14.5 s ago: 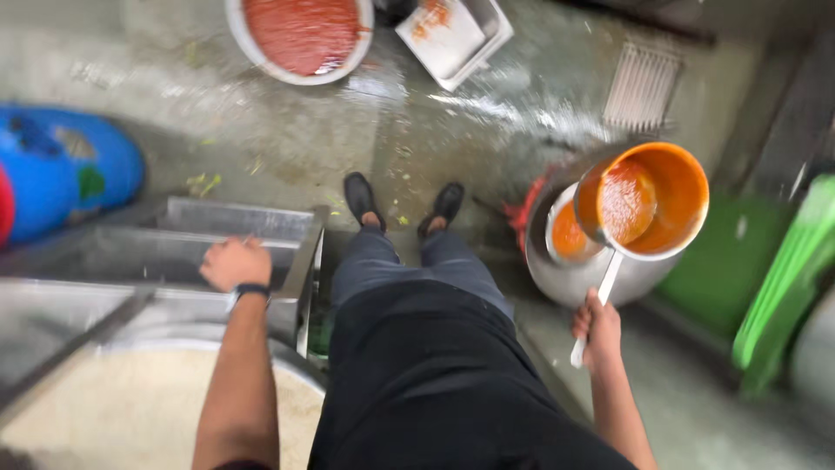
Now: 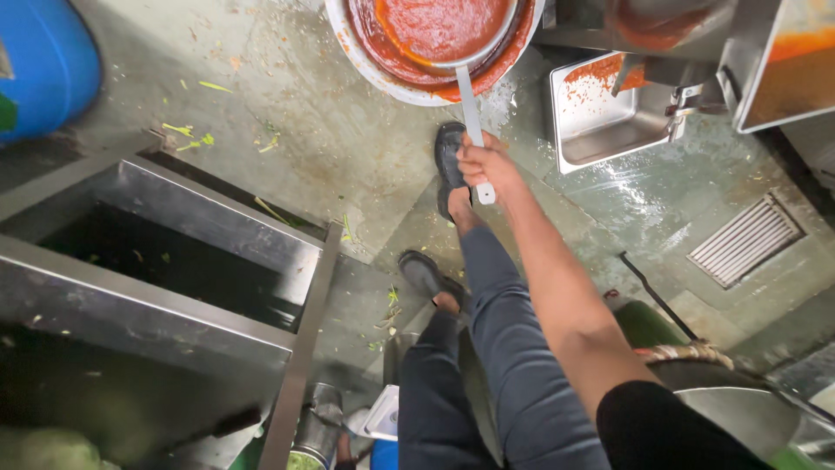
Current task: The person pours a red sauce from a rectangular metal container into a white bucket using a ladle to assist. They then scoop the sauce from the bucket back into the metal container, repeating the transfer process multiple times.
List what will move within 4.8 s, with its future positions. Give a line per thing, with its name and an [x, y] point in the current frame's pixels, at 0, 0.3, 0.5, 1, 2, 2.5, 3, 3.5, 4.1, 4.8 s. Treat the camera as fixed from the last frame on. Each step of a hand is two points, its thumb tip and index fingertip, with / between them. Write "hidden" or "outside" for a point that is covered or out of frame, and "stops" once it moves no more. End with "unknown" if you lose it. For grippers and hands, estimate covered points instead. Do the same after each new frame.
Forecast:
long-handled metal saucepan ladle: [444, 23] [451, 23] [482, 15] hidden outside outside outside outside hidden hidden
right hand: [462, 157]/[469, 146] [469, 190]/[476, 178] [484, 241]/[492, 229] outside outside outside outside outside outside outside

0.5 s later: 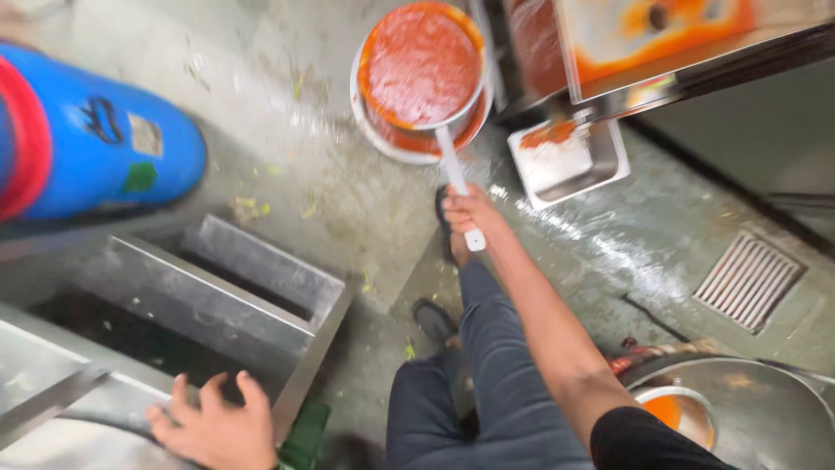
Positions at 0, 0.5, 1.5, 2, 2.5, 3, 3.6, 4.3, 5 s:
long-handled metal saucepan ladle: [421, 68] outside outside outside outside outside outside outside outside
left hand: [241, 381]/[224, 390] [341, 430]/[316, 421] [341, 26]/[330, 26] outside outside outside outside outside outside
right hand: [449, 207]/[453, 197] [580, 195]/[592, 185] [635, 98]/[646, 96] [545, 45]/[557, 45] [535, 36]/[545, 43] outside outside outside outside

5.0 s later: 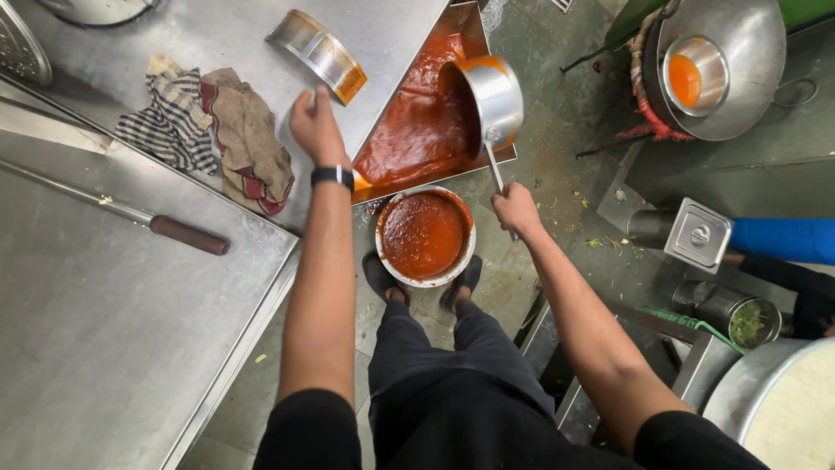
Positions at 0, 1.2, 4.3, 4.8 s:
long-handled metal saucepan ladle: [483, 104] [501, 167] [442, 250] [485, 265]
left hand: [320, 87]/[316, 87] [283, 259]/[278, 229] unknown
right hand: [497, 195]/[500, 203] [523, 234]/[523, 236] [463, 335]/[463, 326] [505, 377]/[506, 367]

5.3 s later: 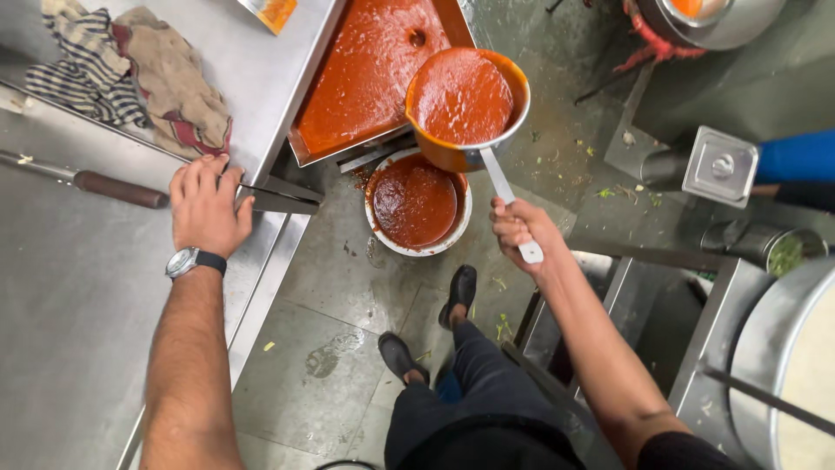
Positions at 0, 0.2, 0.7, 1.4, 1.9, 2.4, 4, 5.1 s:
long-handled metal saucepan ladle: [467, 107] [461, 73] [458, 30] [471, 18] [453, 51] [463, 113] [433, 198] [417, 182]
left hand: [250, 201]/[240, 173] [249, 198]/[240, 172] [251, 199]/[241, 172] [250, 199]/[242, 172] [252, 200]/[241, 178] [241, 209]/[233, 187] [197, 257]/[192, 261] unknown
right hand: [502, 210]/[504, 206] [497, 166]/[500, 162] [488, 125]/[494, 120] [486, 121]/[492, 118] [486, 144]/[490, 142] [502, 177]/[514, 186] [471, 248]/[474, 239] [434, 236]/[435, 231]

